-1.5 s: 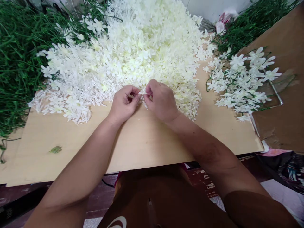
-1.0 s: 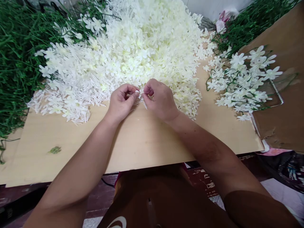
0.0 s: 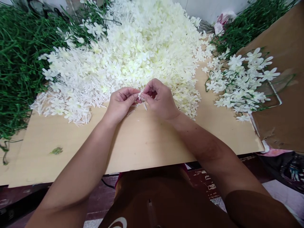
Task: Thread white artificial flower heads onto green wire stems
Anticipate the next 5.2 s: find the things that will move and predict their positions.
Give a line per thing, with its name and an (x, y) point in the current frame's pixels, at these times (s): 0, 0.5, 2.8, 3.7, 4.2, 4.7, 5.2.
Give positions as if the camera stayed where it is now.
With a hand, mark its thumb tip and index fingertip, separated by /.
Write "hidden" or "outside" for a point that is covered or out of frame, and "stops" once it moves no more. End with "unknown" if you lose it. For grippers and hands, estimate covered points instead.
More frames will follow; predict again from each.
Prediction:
white artificial flower head: (140, 96) (140, 93) (146, 89) (138, 101) (140, 108) (136, 104) (135, 104)
green wire stem: hidden hidden (47, 41) (128, 113) (124, 113) (126, 116) (125, 116)
left hand: (144, 94)/(137, 94) (142, 95)/(136, 96) (72, 53)/(66, 46) (135, 100)/(130, 109) (129, 99)/(128, 106) (135, 106)/(126, 115) (134, 106)/(125, 115)
right hand: (142, 95)/(146, 95) (137, 95)/(142, 94) (143, 91)/(149, 92) (136, 105)/(142, 104) (136, 113)/(141, 111) (131, 107)/(139, 106) (130, 106)/(139, 105)

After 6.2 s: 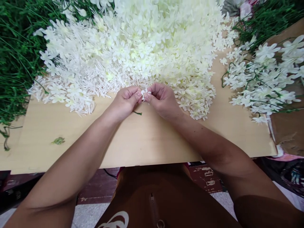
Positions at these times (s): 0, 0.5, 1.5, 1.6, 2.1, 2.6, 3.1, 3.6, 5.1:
white artificial flower head: (145, 94) (145, 94) (146, 98) (146, 98) (146, 91) (155, 114) (152, 118) (152, 117) hidden
green wire stem: (136, 111) (135, 112) (135, 112) (135, 113) (139, 103) (135, 107) (134, 118) (131, 111) hidden
left hand: (151, 92)/(136, 102) (149, 91)/(138, 102) (152, 95)/(139, 106) (152, 96)/(139, 106) (149, 84)/(140, 99) (139, 82)/(141, 91) (142, 110)/(142, 105) (133, 93)/(133, 98) unknown
right hand: (137, 96)/(147, 97) (141, 97)/(147, 95) (141, 103)/(149, 99) (140, 102)/(148, 99) (143, 91)/(152, 91) (157, 117)/(159, 116) (157, 100)/(147, 102) (156, 93)/(150, 96) unknown

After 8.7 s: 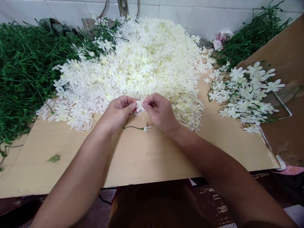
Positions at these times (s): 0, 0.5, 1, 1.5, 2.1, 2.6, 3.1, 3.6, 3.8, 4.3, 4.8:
left hand: (138, 106)/(136, 105) (140, 106)/(136, 106) (145, 106)/(140, 103) (149, 106)/(142, 103) (143, 103)/(137, 104) (143, 105)/(137, 108) (147, 103)/(140, 109) (144, 96)/(137, 103) (146, 99)/(138, 104) (146, 98)/(138, 102) (147, 101)/(138, 105)
right hand: (143, 104)/(145, 106) (145, 106)/(144, 111) (143, 103)/(148, 103) (141, 107)/(144, 108) (136, 107)/(142, 107) (141, 106)/(144, 97) (143, 107)/(149, 107) (140, 104)/(139, 106) (140, 105)/(144, 109) (139, 106)/(143, 111) (141, 106)/(145, 104)

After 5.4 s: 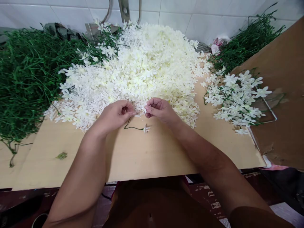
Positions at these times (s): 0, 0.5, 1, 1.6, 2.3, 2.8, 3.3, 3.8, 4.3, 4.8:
white artificial flower head: (146, 129) (123, 129) (136, 134) (131, 133) (128, 134) (130, 134) (137, 130) (143, 130) (146, 131) (143, 131)
green wire stem: (128, 127) (129, 114) (133, 121) (130, 122) (128, 127) (130, 127) (132, 122) (137, 122) stops
white artificial flower head: (145, 109) (144, 107) (143, 108) (142, 108) (140, 110) (138, 111) (141, 107) (141, 106) stops
left hand: (137, 113)/(132, 114) (133, 111)/(131, 112) (141, 110)/(137, 111) (140, 111)/(137, 112) (139, 111)/(137, 114) (139, 113)/(138, 115) (143, 108)/(140, 115) (147, 105)/(140, 114) (148, 106)/(141, 116) (148, 104)/(143, 114)

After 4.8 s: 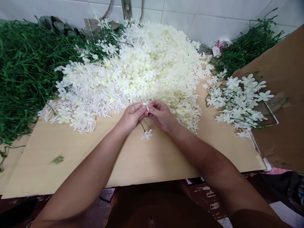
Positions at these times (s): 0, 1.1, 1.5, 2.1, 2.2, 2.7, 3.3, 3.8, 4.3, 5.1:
white artificial flower head: (147, 134) (223, 92) (261, 71) stops
white artificial flower head: (146, 107) (225, 88) (265, 79) stops
white artificial flower head: hidden hidden hidden hidden hidden (140, 100) (135, 97) (139, 102) (137, 103) (136, 100)
left hand: (152, 106)/(145, 116) (152, 109)/(152, 116) unknown

